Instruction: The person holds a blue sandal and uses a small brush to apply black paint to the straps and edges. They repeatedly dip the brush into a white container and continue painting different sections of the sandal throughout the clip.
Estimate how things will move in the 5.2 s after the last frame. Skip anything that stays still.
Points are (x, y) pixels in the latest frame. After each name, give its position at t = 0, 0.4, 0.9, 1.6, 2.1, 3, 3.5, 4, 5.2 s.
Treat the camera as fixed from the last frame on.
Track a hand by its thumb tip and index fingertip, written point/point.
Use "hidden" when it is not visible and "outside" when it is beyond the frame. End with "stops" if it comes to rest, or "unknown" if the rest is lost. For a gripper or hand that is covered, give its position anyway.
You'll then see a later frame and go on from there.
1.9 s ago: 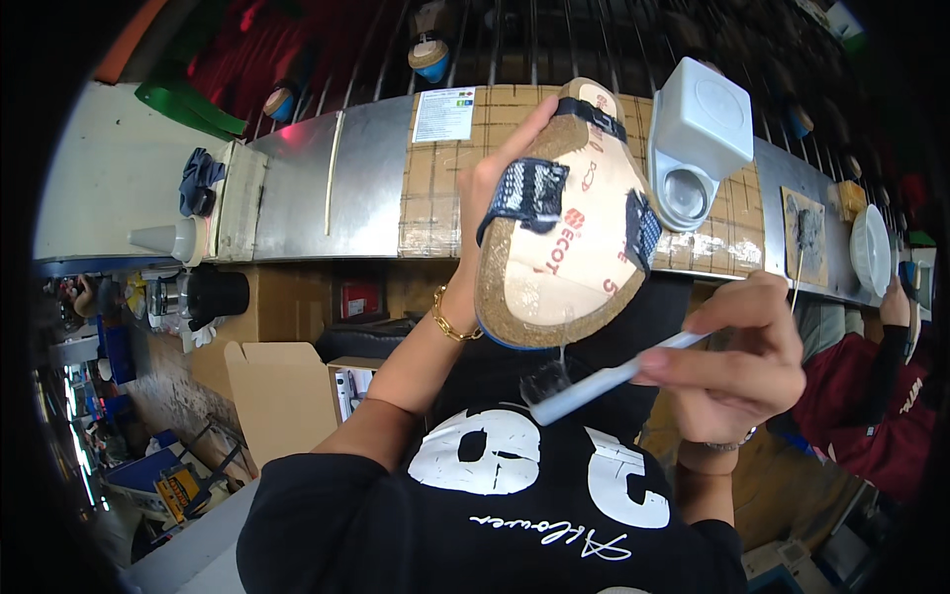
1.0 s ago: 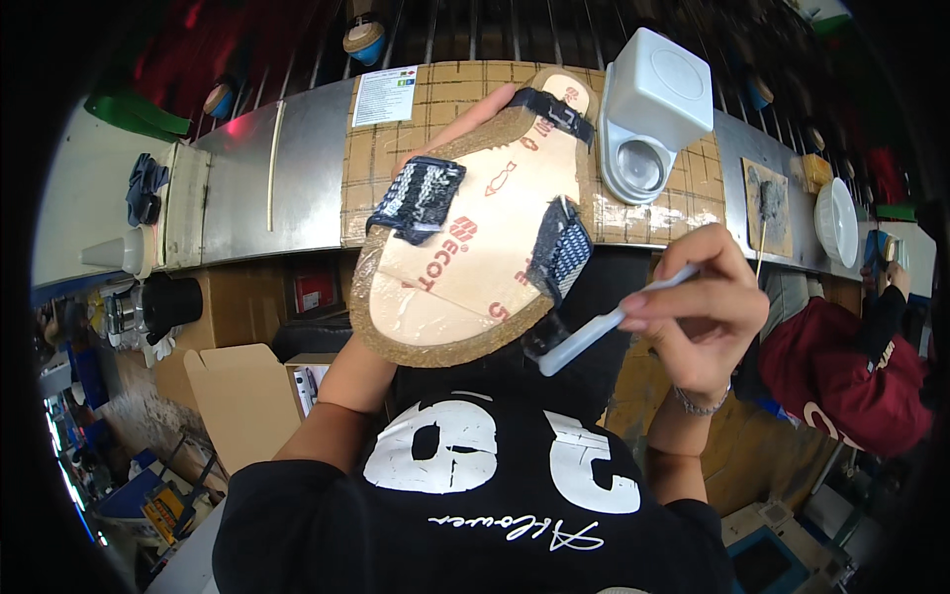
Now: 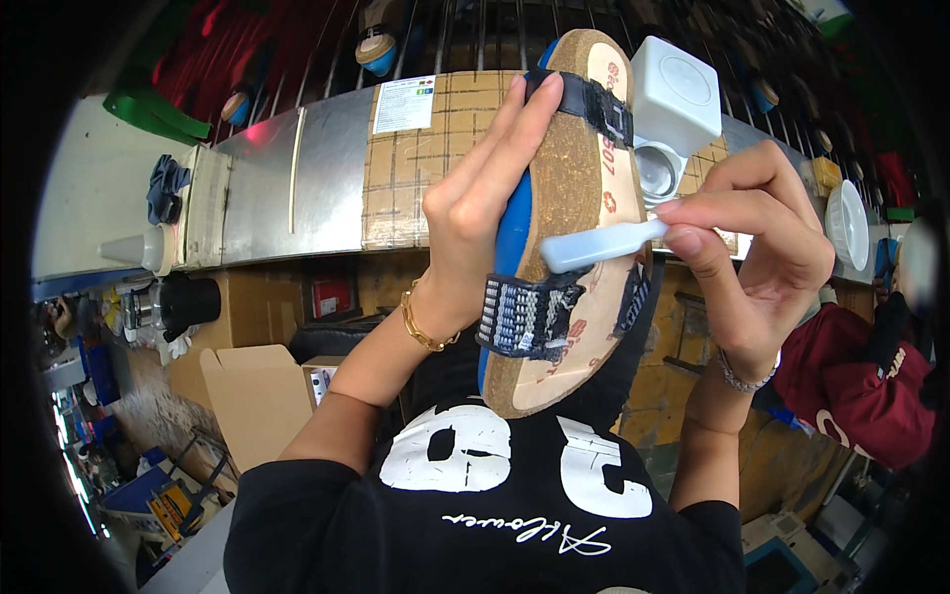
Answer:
cork-soled sandal on blue last: (564, 223) (453, 177) (462, 187) (537, 223) (619, 226) (629, 241) (589, 209) (600, 204) (582, 227)
small white brush with black bristles: (623, 238) (763, 149) (679, 181) (727, 163) (684, 191) (694, 256) (662, 202) (669, 178) (652, 256)
left hand: (561, 172)/(558, 80) (518, 193)/(477, 103) (372, 112)/(529, 109) (461, 134)/(551, 149) (524, 149)/(637, 177) (510, 148)/(651, 180) (481, 91)/(623, 126) (501, 111)/(628, 141) (438, 83)/(638, 98)
right hand: (664, 236)/(669, 205) (763, 172)/(745, 150) (699, 196)/(702, 186) (742, 186)/(751, 168) (708, 213)/(724, 189) (722, 257)/(739, 223) (690, 218)/(700, 188) (716, 231)/(729, 205) (686, 261)/(686, 230)

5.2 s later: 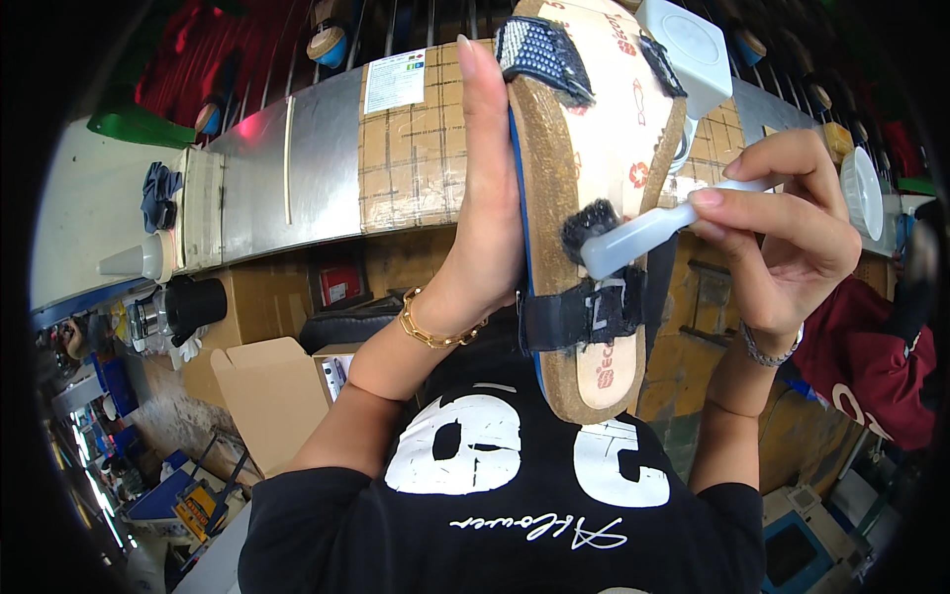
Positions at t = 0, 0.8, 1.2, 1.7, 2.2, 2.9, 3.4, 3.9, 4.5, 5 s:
cork-soled sandal on blue last: (586, 193) (564, 189) (556, 190) (483, 144) (462, 133) (475, 131) (524, 153) (557, 180) (554, 195) (539, 149)
small white brush with black bristles: (665, 223) (647, 261) (645, 305) (627, 233) (633, 249) (632, 260) (622, 289) (620, 305) (630, 310) (615, 188)
left hand: (413, 49)/(639, 51) (382, 67)/(522, 43) (359, 92)/(510, 32) (316, 80)/(454, 27) (294, 106)/(392, 20) (316, 73)/(439, 15) (405, 26)/(541, 35) (469, 27)/(598, 56) (445, 44)/(591, 63) (395, 34)/(568, 43)
right hand: (702, 228)/(701, 194) (700, 267)/(689, 220) (687, 312)/(680, 272) (659, 220)/(658, 190) (656, 263)/(673, 231) (660, 279)/(664, 239) (653, 299)/(654, 273) (648, 297)/(649, 271) (650, 299)/(647, 273) (674, 177)/(670, 147)

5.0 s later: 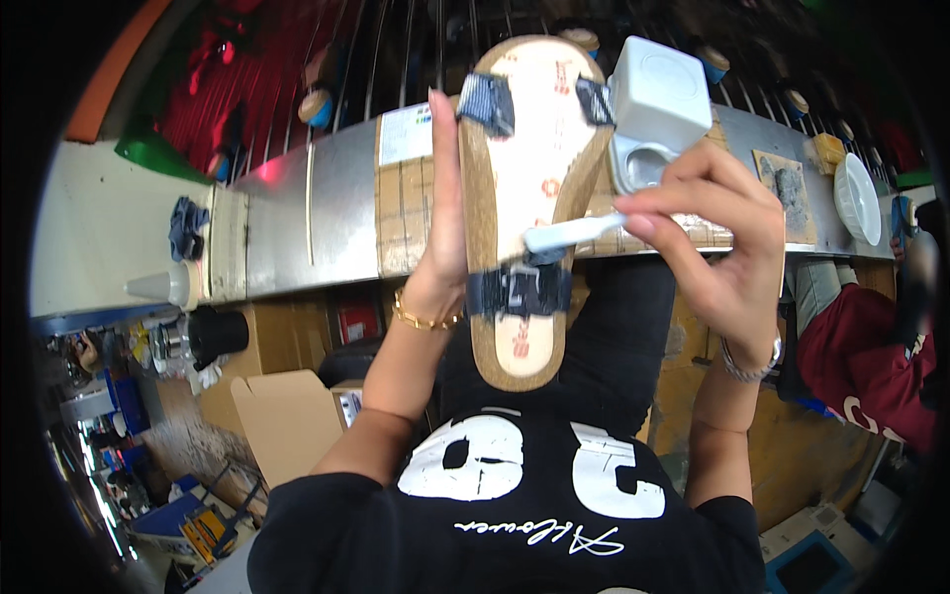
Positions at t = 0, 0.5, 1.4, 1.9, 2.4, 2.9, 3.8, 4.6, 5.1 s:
cork-soled sandal on blue last: (527, 200) (479, 190) (436, 38) stops
cork-soled sandal on blue last: (579, 36) (579, 36) (574, 13) outside (438, 150) (439, 189) (629, 241) (643, 262) (645, 256)
small white brush with black bristles: (591, 230) (607, 258) (677, 182) (748, 206) (674, 178) (676, 192) (692, 193) (732, 214) (732, 260)
left hand: (401, 102)/(552, 98) (406, 122)/(483, 119) (598, 6)/outside outside (368, 193)/(430, 59) (529, 185)/(399, 100) (596, 234)/(567, 144) (603, 242)/(608, 171) (585, 238)/(594, 165)
right hand: (644, 216)/(636, 189) (637, 256)/(637, 239) (677, 203)/(672, 184) (748, 218)/(748, 200) (699, 196)/(699, 183) (694, 203)/(690, 199) (723, 214)/(732, 182) (755, 226)/(768, 193) (760, 276)/(768, 225)

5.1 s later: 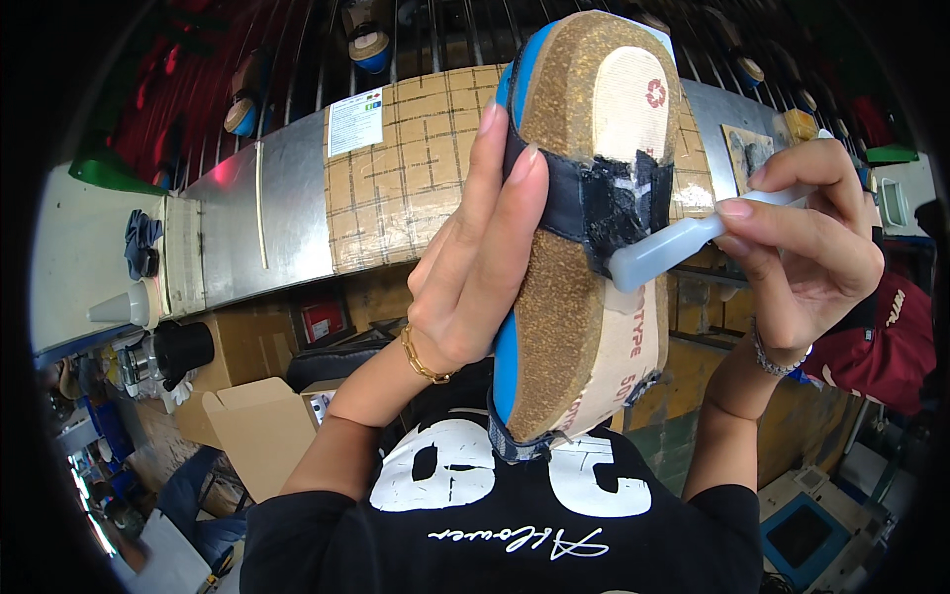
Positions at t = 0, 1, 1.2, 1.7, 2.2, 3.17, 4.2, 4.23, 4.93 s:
cork-soled sandal on blue last: (586, 238) (579, 227) (579, 226) (576, 221) (560, 226) (565, 244) (521, 191) (521, 193) (530, 199)
small white brush with black bristles: (686, 238) (675, 199) (679, 189) (686, 231) (674, 308) (631, 330) (607, 258) (606, 252) (627, 299)
left hand: (524, 222)/(526, 144) (508, 178)/(467, 100) (527, 186)/(466, 80) (530, 194)/(497, 95) (545, 186)/(513, 86) (559, 175)/(500, 71) (502, 129)/(402, 49) (502, 130)/(405, 52) (499, 143)/(427, 48)
right hand: (719, 253)/(725, 197) (726, 217)/(734, 173) (733, 218)/(747, 174) (717, 237)/(728, 192) (695, 308)/(708, 270) (678, 326)/(670, 292) (645, 269)/(652, 228) (646, 269)/(653, 229) (652, 305)/(663, 264)

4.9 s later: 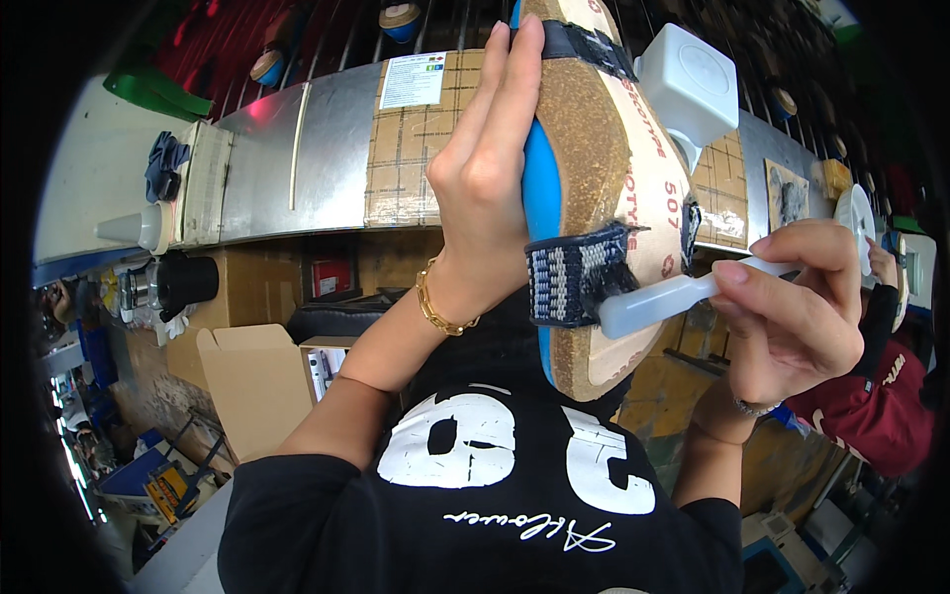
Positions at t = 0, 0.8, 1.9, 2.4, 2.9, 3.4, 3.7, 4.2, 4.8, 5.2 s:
cork-soled sandal on blue last: (601, 186) (566, 162) (557, 191) (545, 210) (533, 211) (503, 141) (476, 177) (564, 204) (646, 210) (649, 210)
small white brush with black bristles: (680, 294) (648, 267) (617, 373) (651, 328) (649, 290) (705, 179) (682, 173) (746, 160) (713, 173) (732, 193)
left hand: (577, 127)/(538, 21) (549, 116)/(466, 21) (552, 136)/(516, 50) (562, 149)/(542, 67) (557, 151)/(536, 73) (364, 130)/(470, 69) (376, 91)/(554, 105) (481, 114)/(577, 138) (564, 145)/(659, 188) (568, 169)/(646, 195)
right hand: (698, 305)/(721, 267) (670, 294)/(689, 255) (652, 347)/(651, 324) (669, 326)/(680, 296) (663, 307)/(680, 274) (721, 196)/(723, 184) (707, 185)/(709, 181) (756, 185)/(767, 170) (738, 195)/(767, 172) (758, 210)/(785, 185)

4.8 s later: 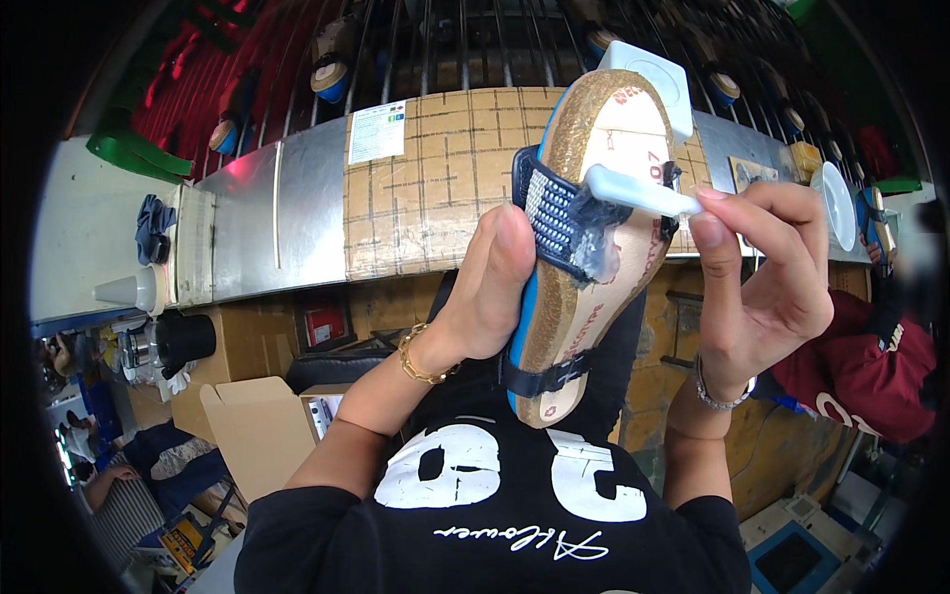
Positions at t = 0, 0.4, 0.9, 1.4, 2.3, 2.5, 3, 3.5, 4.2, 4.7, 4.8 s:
cork-soled sandal on blue last: (591, 245) (592, 246) (586, 254) (569, 239) (562, 240) (567, 243) (564, 255) (539, 255) (501, 226) (513, 230) (518, 232)
small white brush with black bristles: (653, 198) (672, 215) (665, 262) (651, 181) (639, 182) (640, 193) (632, 229) (615, 302) (602, 263) (593, 264) (598, 276)
left hand: (493, 208)/(610, 216) (495, 234)/(598, 225) (467, 246)/(594, 197) (417, 146)/(595, 146) (444, 147)/(587, 143) (444, 145)/(593, 144) (429, 128)/(600, 141) (360, 134)/(563, 114) (349, 130)/(504, 97) (347, 129)/(522, 92) (354, 128)/(528, 96)
right hand: (682, 213)/(705, 188) (703, 225)/(723, 198) (681, 265)/(701, 230) (672, 207)/(682, 175) (674, 208)/(691, 176) (667, 201)/(678, 166) (664, 231)/(669, 198) (655, 308)/(645, 264) (635, 252)/(634, 221) (632, 265)/(631, 231) (633, 276)/(630, 239)

